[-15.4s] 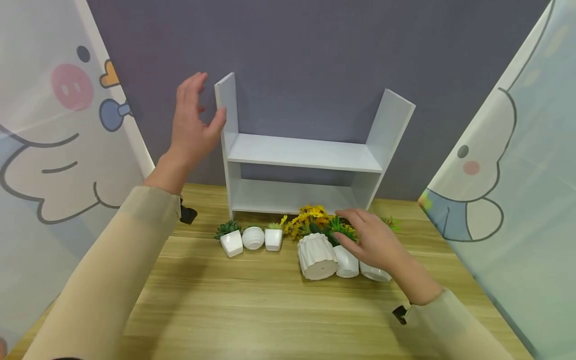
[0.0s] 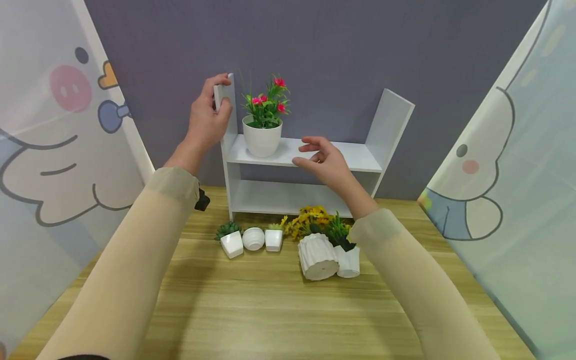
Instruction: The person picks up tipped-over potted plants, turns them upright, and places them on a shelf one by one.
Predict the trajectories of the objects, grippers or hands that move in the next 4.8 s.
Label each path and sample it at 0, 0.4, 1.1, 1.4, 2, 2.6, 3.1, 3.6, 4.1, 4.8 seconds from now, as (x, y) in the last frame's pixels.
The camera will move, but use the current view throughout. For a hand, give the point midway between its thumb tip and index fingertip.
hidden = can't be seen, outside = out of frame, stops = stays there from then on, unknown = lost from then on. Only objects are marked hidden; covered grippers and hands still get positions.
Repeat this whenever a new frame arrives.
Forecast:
yellow-flowered leafy plant in a small smooth white pot: (346, 249) (346, 249) (346, 249) (346, 249) (346, 249) (345, 248) (346, 248) (352, 247) (356, 245) (357, 242)
right hand: (296, 148) (321, 186) (356, 221) (365, 233) (365, 266) (357, 264) (355, 264) (363, 264) (364, 263) (365, 258)

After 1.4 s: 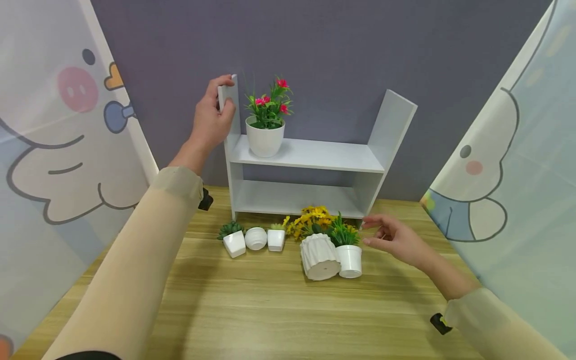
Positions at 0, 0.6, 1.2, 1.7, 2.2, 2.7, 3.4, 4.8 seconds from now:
yellow-flowered leafy plant in a small smooth white pot: (347, 248) (347, 248) (347, 248) (348, 248) (354, 247) (358, 245) (359, 242) (357, 239)
right hand: (367, 233) (367, 266) (359, 264) (357, 264) (365, 264) (366, 264) (367, 259) (358, 255)

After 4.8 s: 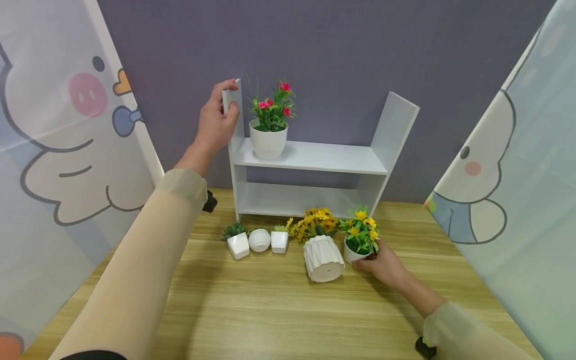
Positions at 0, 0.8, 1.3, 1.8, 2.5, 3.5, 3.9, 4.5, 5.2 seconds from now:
yellow-flowered leafy plant in a small smooth white pot: (360, 240) (358, 238) (358, 234) (362, 216) (363, 190) (340, 153) (330, 143) (322, 136) (318, 134)
right hand: (361, 256) (358, 255) (359, 249) (362, 236) (363, 212) (341, 176) (331, 164) (322, 157) (319, 152)

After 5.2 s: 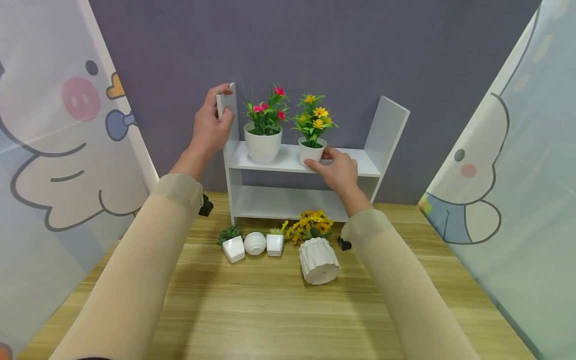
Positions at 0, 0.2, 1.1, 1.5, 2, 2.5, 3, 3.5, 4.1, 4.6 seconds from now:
right hand: (313, 155) (314, 155) (311, 155) (311, 155) (324, 161) (344, 197) (352, 231) (350, 254) (330, 259) (325, 258)

